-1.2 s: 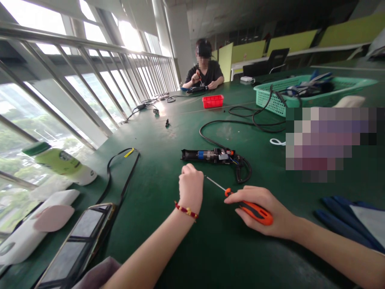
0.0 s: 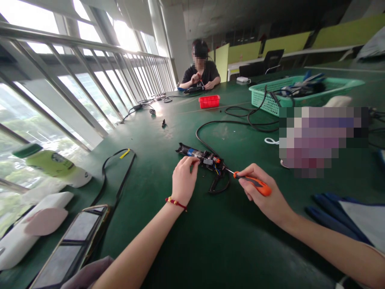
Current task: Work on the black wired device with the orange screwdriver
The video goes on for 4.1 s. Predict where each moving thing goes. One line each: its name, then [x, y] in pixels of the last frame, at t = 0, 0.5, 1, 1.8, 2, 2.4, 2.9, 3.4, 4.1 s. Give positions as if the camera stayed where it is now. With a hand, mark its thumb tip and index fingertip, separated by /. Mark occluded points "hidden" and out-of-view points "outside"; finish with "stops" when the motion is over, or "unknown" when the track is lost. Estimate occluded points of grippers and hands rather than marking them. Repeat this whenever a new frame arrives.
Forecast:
left hand: [198, 163]/[201, 163] [202, 159]/[206, 158] [205, 160]/[208, 160] [205, 161]/[207, 160] [203, 165]/[207, 158] [196, 176]/[204, 173] [204, 177]/[204, 180] [209, 166]/[211, 166] [209, 165]/[210, 166]
right hand: [240, 178]/[243, 181] [237, 180]/[241, 181] [236, 183]/[240, 182] stops

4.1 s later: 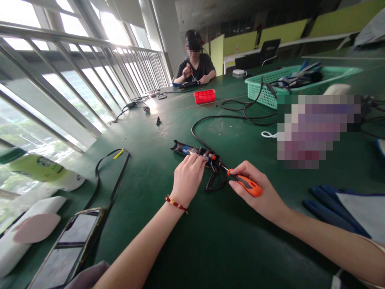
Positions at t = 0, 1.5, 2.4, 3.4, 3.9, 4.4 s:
black wired device: [196, 153] [194, 156] [189, 162] stops
left hand: [204, 163]/[205, 163] [196, 163]/[196, 146] [197, 167]/[191, 158] [197, 167]/[192, 158] [198, 167]/[193, 158] [200, 167]/[195, 158]
right hand: [230, 183]/[234, 179] [235, 189]/[230, 181] [237, 189]/[234, 179] [236, 184]/[236, 174] [242, 184]/[240, 172] [243, 186]/[246, 173]

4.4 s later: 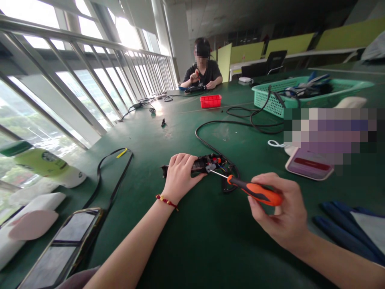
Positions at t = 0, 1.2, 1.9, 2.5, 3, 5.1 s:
orange and black screwdriver: [253, 189] [250, 188] [249, 188] [251, 189] [252, 198] [254, 182]
right hand: [250, 197]/[255, 183] [251, 199]/[254, 183] [249, 196]/[254, 186] [249, 198]/[253, 186] [247, 199]/[248, 188] [251, 187]/[257, 174]

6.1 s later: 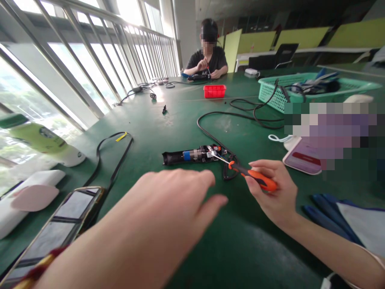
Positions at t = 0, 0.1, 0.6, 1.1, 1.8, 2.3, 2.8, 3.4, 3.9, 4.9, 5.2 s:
orange and black screwdriver: [252, 174] [252, 175] [251, 170] [253, 180] [240, 197] [235, 198] stops
black wired device: [194, 155] [194, 155] [193, 155] [194, 153] [194, 153] [191, 155] [111, 146] [111, 147] [148, 139] [196, 149] [196, 149]
left hand: [207, 225]/[199, 212] [205, 169]/[199, 170] [200, 160]/[198, 151] [199, 159]/[197, 150] [199, 160]/[197, 149] [194, 162]/[190, 154] [125, 152]/[108, 157] [117, 158]/[109, 154] [152, 149]/[147, 137] [164, 144]/[170, 136] [131, 149]/[136, 148]
right hand: [247, 176]/[254, 165] [244, 177]/[250, 167] [247, 180]/[256, 165] [245, 180]/[249, 170] [232, 201]/[226, 197] [227, 206]/[220, 201] [227, 205]/[218, 201] stops

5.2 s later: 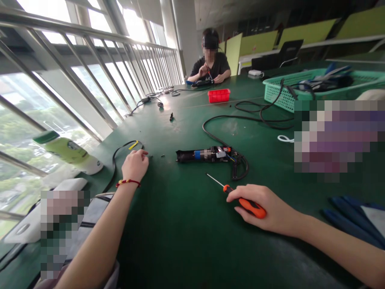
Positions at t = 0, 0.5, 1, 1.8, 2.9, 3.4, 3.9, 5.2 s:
orange and black screwdriver: [246, 202] [245, 203] [245, 203] [245, 203] [264, 181] [263, 184] [261, 187] [257, 192]
left hand: [144, 156]/[148, 155] [165, 164]/[169, 166] [171, 162]/[168, 161] [178, 170]/[182, 171] [206, 173]/[213, 171] [207, 155]/[210, 154] [212, 155]/[214, 154] [218, 174]/[222, 174]
right hand: [238, 210]/[228, 205] [238, 209]/[228, 204] [238, 210]/[227, 204] [239, 211]/[228, 204] [251, 179]/[250, 184] [251, 183]/[249, 189] [247, 189]/[247, 191] [245, 196]/[242, 192]

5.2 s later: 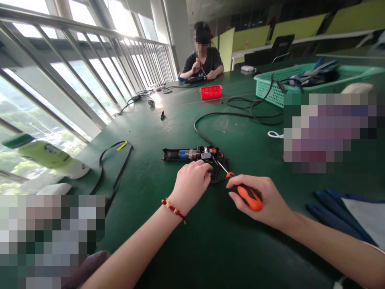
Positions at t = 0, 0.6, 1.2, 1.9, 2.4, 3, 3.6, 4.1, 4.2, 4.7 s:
orange and black screwdriver: [244, 191] [243, 193] [243, 193] [242, 193] [251, 176] [255, 173] stops
left hand: [208, 173]/[212, 173] [210, 175]/[212, 176] [207, 174]/[210, 174] [210, 157]/[215, 157] [212, 157]/[213, 157] [211, 157]/[214, 157] [210, 155]/[213, 155] [210, 156]/[213, 156] [209, 157]/[213, 156] [208, 156]/[209, 153]
right hand: [233, 195]/[230, 192] [232, 196]/[229, 193] [232, 197]/[229, 193] [230, 197]/[227, 193] [242, 182]/[242, 175] [246, 178]/[243, 169] stops

